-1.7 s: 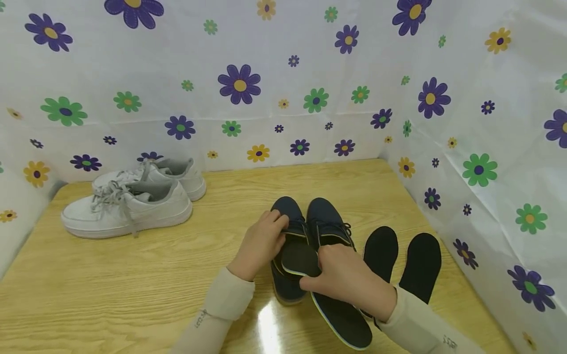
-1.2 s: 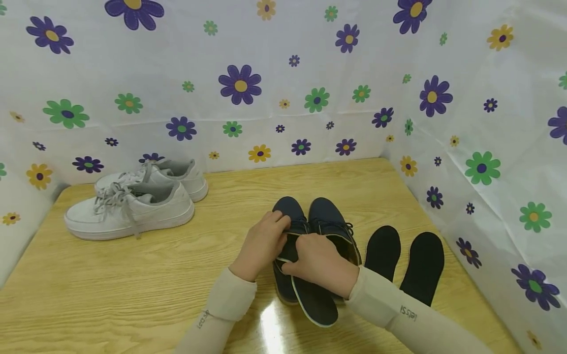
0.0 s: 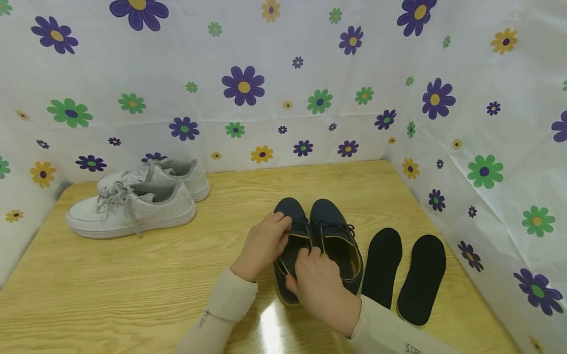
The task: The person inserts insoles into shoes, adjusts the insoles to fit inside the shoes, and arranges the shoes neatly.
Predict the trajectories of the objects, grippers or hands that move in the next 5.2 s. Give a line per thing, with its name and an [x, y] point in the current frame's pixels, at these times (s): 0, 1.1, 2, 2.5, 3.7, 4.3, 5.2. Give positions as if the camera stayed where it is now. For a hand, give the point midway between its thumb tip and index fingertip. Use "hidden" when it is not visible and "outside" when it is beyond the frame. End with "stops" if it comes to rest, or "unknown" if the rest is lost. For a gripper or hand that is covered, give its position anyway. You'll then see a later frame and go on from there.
left hand: [278, 231] [278, 230] [279, 231] [279, 230] [281, 230] [310, 257] [330, 274]
right hand: [287, 263] [282, 264] [284, 268] [284, 271] [279, 273] [341, 241] [346, 250]

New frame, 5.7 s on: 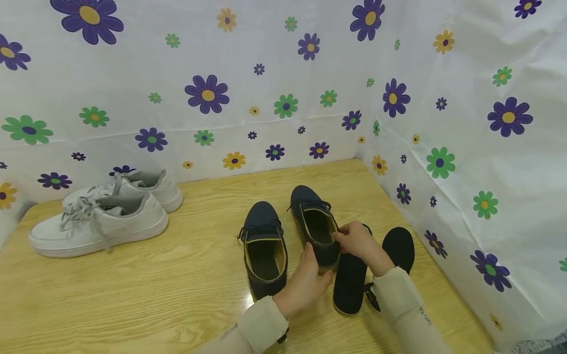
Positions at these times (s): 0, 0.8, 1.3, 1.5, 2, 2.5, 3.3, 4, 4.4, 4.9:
navy lace-up shoe: [265, 253] [265, 253] [265, 253] [265, 253] [264, 254] [270, 234] [280, 220] [278, 224] stops
left hand: [309, 251] [312, 241] [277, 241] [247, 250] [259, 270] [261, 250] [271, 233] [253, 245] [211, 232] [166, 193]
right hand: [322, 230] [324, 221] [307, 225] [286, 247] [266, 267] [268, 248] [278, 230] [281, 241] [274, 256] [272, 268]

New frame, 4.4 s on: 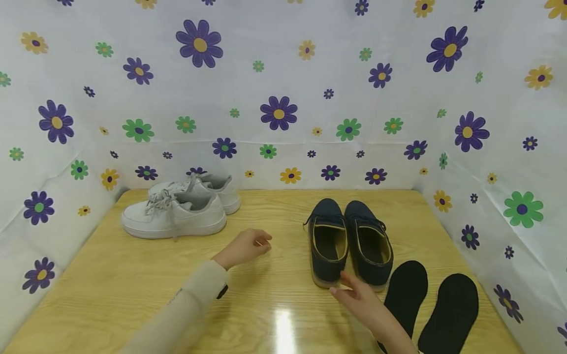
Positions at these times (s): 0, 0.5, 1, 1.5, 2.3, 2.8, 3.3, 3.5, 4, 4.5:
white sneaker: [198, 189] [198, 189] [193, 189] [193, 188] [195, 191] [200, 192] [207, 196] [208, 196] [223, 198] [241, 204]
left hand: [264, 238] [231, 196] [225, 176] [229, 184] [230, 189] [232, 190] [237, 194] [239, 197] [252, 195] [266, 205]
right hand: [324, 273] [321, 284] [321, 287] [321, 285] [318, 288] [315, 288] [312, 289] [312, 289] [314, 289] [316, 289]

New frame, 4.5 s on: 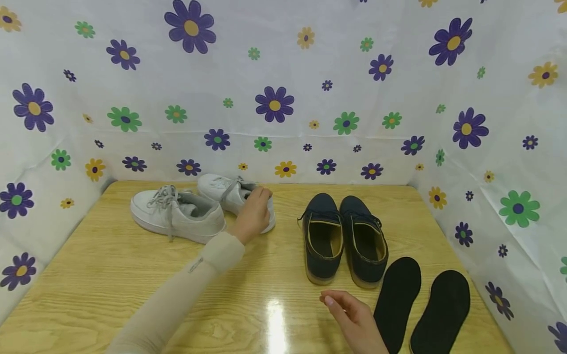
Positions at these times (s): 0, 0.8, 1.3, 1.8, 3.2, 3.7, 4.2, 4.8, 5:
white sneaker: [235, 199] [266, 216] [282, 227] [283, 233] stops
black insole with white edge: [441, 314] [441, 314] [441, 314] [441, 314] hidden [442, 314] [444, 313] [441, 307] [428, 296]
left hand: [261, 200] [271, 233] [275, 249] [276, 255] [280, 257] [280, 257] [280, 257] [280, 254] [280, 252]

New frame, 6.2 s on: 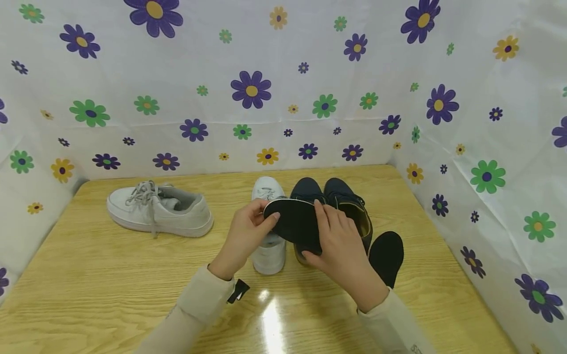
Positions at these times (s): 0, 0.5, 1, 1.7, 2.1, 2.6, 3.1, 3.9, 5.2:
black insole with white edge: [312, 228] [319, 221] [301, 218] [290, 212] [281, 212] [280, 211] [282, 211] [283, 208] [288, 206]
left hand: [271, 212] [261, 202] [261, 219] [261, 215] [261, 211] [257, 211] [261, 216] [251, 207] [258, 210]
right hand: [299, 225] [303, 212] [286, 205] [275, 206] [268, 207] [265, 205] [267, 204] stops

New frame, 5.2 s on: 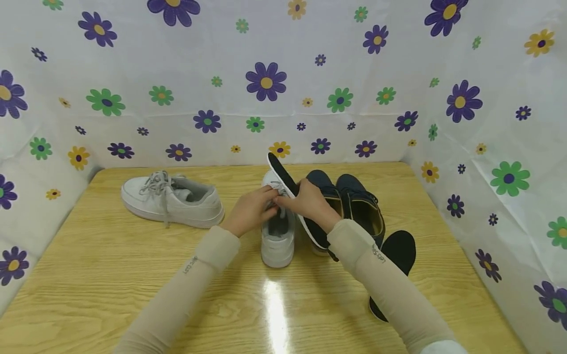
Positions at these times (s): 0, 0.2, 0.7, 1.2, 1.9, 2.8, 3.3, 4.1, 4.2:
black insole with white edge: [300, 202] [306, 201] [328, 217] [323, 236] [296, 230] [276, 235] [275, 240] [271, 234] [271, 232]
right hand: [278, 194] [283, 187] [297, 203] [296, 216] [278, 220] [262, 219] [256, 227] [260, 218] [262, 215]

